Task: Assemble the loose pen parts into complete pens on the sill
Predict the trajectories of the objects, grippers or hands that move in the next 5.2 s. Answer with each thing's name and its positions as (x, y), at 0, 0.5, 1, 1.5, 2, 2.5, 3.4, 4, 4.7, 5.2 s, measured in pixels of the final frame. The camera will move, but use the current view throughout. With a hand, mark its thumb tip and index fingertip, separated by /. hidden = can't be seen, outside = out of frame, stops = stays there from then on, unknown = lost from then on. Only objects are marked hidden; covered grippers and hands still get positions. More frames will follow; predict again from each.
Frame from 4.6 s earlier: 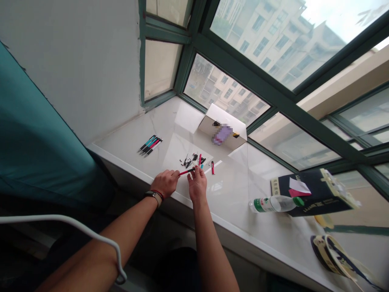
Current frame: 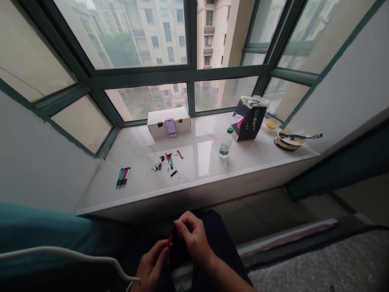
red pen with black grip: (171, 238) (145, 170) (152, 171) (148, 170) (145, 170) (145, 176) (143, 174) (143, 174) (146, 174) (147, 175)
left hand: (170, 249)/(173, 245) (149, 177)/(149, 180) (148, 177)/(150, 180) (146, 179)/(148, 174) (148, 180)/(151, 176) (150, 180)/(150, 173) (154, 179)/(147, 169) stops
right hand: (177, 220)/(177, 228) (174, 176)/(171, 177) (172, 182)/(172, 184) (172, 177)/(173, 181) (171, 175)/(174, 180) (172, 174)/(175, 179) (165, 172)/(168, 176) (154, 169)/(155, 169) (159, 173)/(160, 173) (159, 175)/(161, 174)

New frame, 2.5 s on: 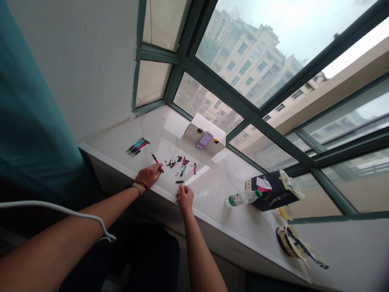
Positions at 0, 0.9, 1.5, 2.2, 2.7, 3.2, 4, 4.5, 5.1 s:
right hand: (181, 184)/(179, 189) (177, 177)/(176, 182) (167, 163)/(167, 163) (171, 172)/(171, 172) (169, 173)/(171, 173) (170, 173)/(168, 172) (167, 173)/(163, 175) (165, 174)/(162, 176) (163, 173)/(162, 175)

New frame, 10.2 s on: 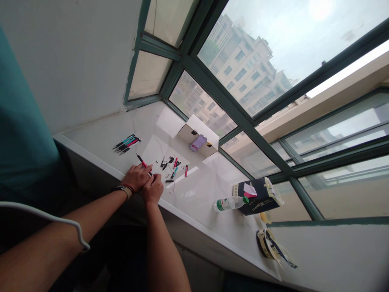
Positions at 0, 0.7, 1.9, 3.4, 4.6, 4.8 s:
red pen with black grip: (143, 164) (143, 164) (144, 165) (153, 165) (146, 156) (145, 154)
left hand: (148, 175)/(152, 167) (148, 175)/(152, 167) (148, 174)/(153, 168) (153, 166)/(148, 165) (136, 158)/(131, 157) (136, 156)/(132, 156)
right hand: (153, 177)/(152, 177) (153, 177)/(150, 179) (191, 195)/(195, 192) stops

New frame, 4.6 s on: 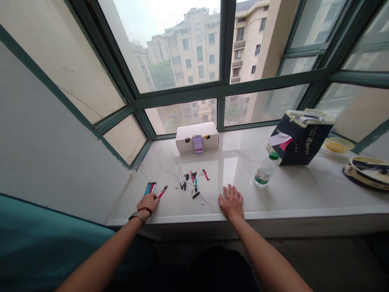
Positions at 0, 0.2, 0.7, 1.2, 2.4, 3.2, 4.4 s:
red pen with black grip: (162, 192) (160, 192) (156, 189) (154, 190) stops
small black pen part: (181, 185) (181, 185) (181, 185) (181, 185) (181, 185) (179, 186) (173, 193)
left hand: (159, 198)/(157, 200) (158, 197)/(156, 200) (154, 194)/(153, 197) (153, 193)/(152, 196) (181, 190)/(180, 183) (177, 183)/(180, 184) (175, 197)/(174, 195)

